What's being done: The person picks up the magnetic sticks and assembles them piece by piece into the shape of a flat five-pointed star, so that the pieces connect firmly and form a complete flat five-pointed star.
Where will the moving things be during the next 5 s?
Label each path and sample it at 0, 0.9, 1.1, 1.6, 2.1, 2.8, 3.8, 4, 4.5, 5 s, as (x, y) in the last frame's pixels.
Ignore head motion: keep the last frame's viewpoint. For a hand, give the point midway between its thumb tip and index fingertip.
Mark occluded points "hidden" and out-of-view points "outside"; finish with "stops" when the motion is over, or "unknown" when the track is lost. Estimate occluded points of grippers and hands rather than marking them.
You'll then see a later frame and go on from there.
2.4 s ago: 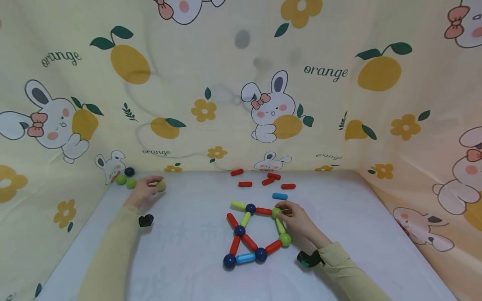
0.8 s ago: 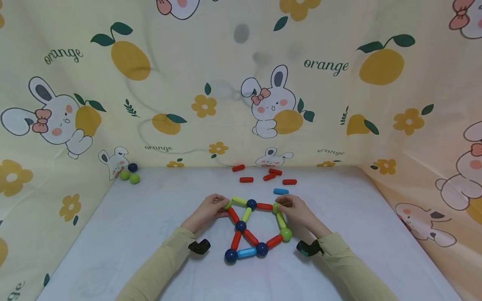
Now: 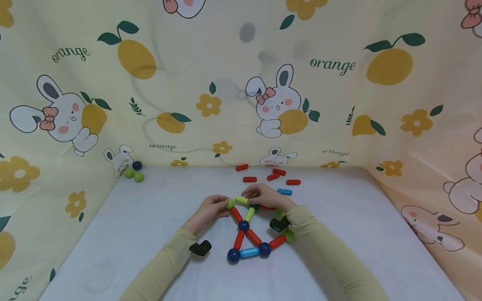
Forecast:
magnetic stick and ball star frame: (261, 229) (261, 229) (261, 230) (260, 229) (240, 226) (232, 226) stops
green magnetic ball: (230, 204) (230, 206) (229, 206) (229, 206) (238, 193) stops
blue magnetic stick: (285, 191) (285, 191) (285, 191) (285, 191) (285, 191) (284, 192) (263, 209) stops
left hand: (233, 200) (232, 202) (234, 211) (244, 246) (208, 217) (207, 213) (207, 218) stops
right hand: (249, 197) (253, 199) (257, 199) (259, 200) (260, 207) (284, 188) (264, 209) (265, 210) (266, 209) (290, 183)

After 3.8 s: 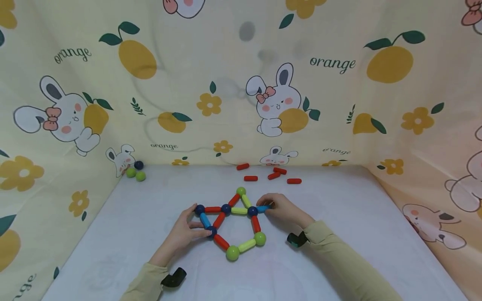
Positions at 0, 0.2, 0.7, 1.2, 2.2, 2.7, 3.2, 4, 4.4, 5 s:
red magnetic stick: (294, 181) (294, 181) (294, 181) (294, 180) (294, 184) (278, 219) (271, 230) stops
left hand: (208, 216) (209, 216) (209, 216) (209, 216) (209, 215) (208, 216) (209, 216) (208, 217) (208, 214) (203, 201)
right hand: (265, 208) (265, 209) (267, 208) (290, 181) (296, 185) (280, 220) (272, 231) (275, 209) (279, 210) (272, 246)

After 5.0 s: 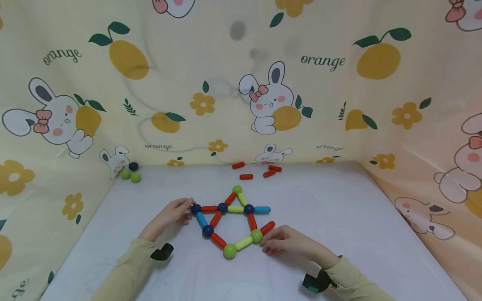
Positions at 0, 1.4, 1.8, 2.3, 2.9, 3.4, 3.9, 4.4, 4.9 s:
magnetic stick and ball star frame: (230, 223) (246, 219) (246, 219) (249, 219) (260, 224) stops
green magnetic ball: (237, 190) (210, 219) (209, 219) (215, 227) (238, 256) stops
blue magnetic stick: (262, 209) (228, 192) (229, 192) (226, 196) (225, 219) stops
red magnetic stick: (267, 227) (244, 188) (244, 187) (241, 190) (232, 203) stops
green magnetic ball: (136, 177) (136, 177) (136, 177) (136, 177) (136, 177) (136, 177) (136, 177) (136, 178) (148, 182)
left hand: (199, 201) (240, 243) (212, 201) (215, 209) (231, 231) (167, 171) (131, 160) (130, 165) (155, 180)
right hand: (268, 243) (269, 199) (280, 202) (281, 199) (275, 192) (274, 196) stops

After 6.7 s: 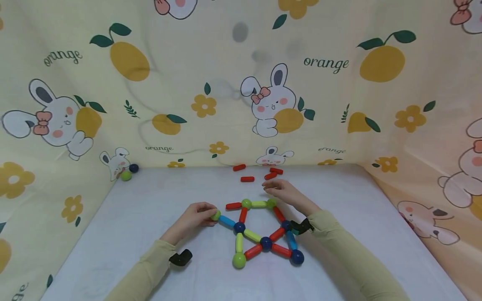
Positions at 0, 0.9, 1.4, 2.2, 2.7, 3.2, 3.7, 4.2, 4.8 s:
magnetic stick and ball star frame: (262, 227) (262, 227) (262, 227) (262, 228) (262, 228) (247, 231) (231, 230) stops
green magnetic ball: (239, 261) (239, 261) (239, 261) (239, 261) (238, 258) (207, 228) (198, 212) stops
blue magnetic stick: (227, 222) (227, 222) (229, 221) (230, 220) (230, 218) (234, 203) (232, 199) stops
red magnetic stick: (233, 206) (232, 206) (233, 208) (234, 208) (235, 206) (245, 198) stops
green magnetic ball: (215, 215) (217, 213) (221, 212) (221, 212) (222, 208) (235, 192) stops
left hand: (222, 210) (221, 209) (225, 206) (234, 227) (244, 250) (214, 224) (204, 209) stops
right hand: (268, 188) (237, 204) (237, 206) (247, 199) (248, 199) (258, 201) (263, 198) (276, 174) (275, 180)

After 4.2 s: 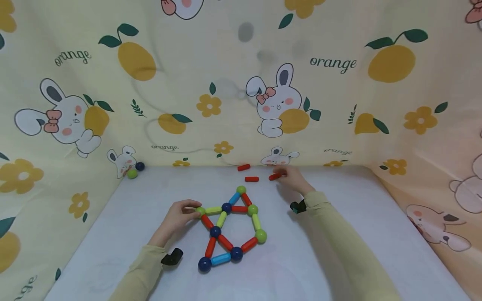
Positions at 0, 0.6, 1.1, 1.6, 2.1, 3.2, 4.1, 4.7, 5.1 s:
red magnetic stick: (275, 176) (275, 181) (269, 194) (264, 206) stops
red magnetic stick: (280, 171) (280, 171) (280, 171) (280, 171) (280, 171) (280, 175) (281, 204) (272, 228) (271, 227)
right hand: (280, 175) (279, 181) (273, 194) (267, 206) (272, 200) (286, 173) (284, 204) (273, 229) (275, 224)

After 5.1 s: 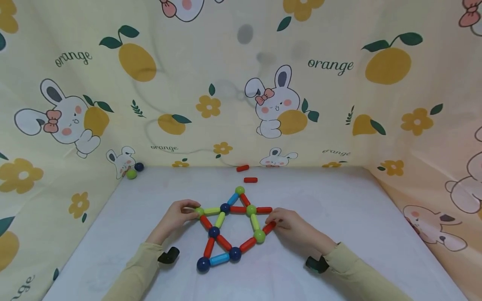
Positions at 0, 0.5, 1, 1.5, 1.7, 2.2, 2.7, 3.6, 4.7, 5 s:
magnetic stick and ball star frame: (233, 231) (233, 231) (237, 227) (250, 225) (252, 227) (253, 227) (256, 225) (259, 224) stops
green magnetic ball: (200, 212) (199, 213) (197, 225) (223, 257) (236, 265) (240, 267) (249, 266) (276, 263) (285, 265) (285, 265)
blue magnetic stick: (233, 199) (233, 199) (225, 199) (219, 216) (221, 225) (222, 227) (225, 228) (236, 242) (242, 249) (242, 249)
red magnetic stick: (245, 200) (245, 200) (236, 196) (225, 205) (224, 212) (225, 213) (225, 216) (228, 230) (231, 237) (231, 237)
green magnetic ball: (240, 191) (240, 191) (227, 190) (211, 207) (211, 216) (211, 218) (212, 223) (220, 243) (225, 253) (225, 253)
red magnetic stick: (264, 210) (265, 210) (257, 198) (240, 193) (236, 196) (235, 197) (232, 197) (225, 210) (226, 216) (226, 216)
red magnetic stick: (270, 227) (269, 227) (267, 210) (256, 196) (253, 195) (252, 195) (249, 195) (238, 199) (237, 203) (237, 203)
left hand: (204, 210) (208, 202) (207, 216) (226, 242) (235, 249) (215, 209) (217, 211) (225, 238) (142, 172) (140, 172)
right hand: (274, 225) (271, 247) (272, 226) (277, 204) (280, 203) (297, 235) (299, 236) (304, 216) stops

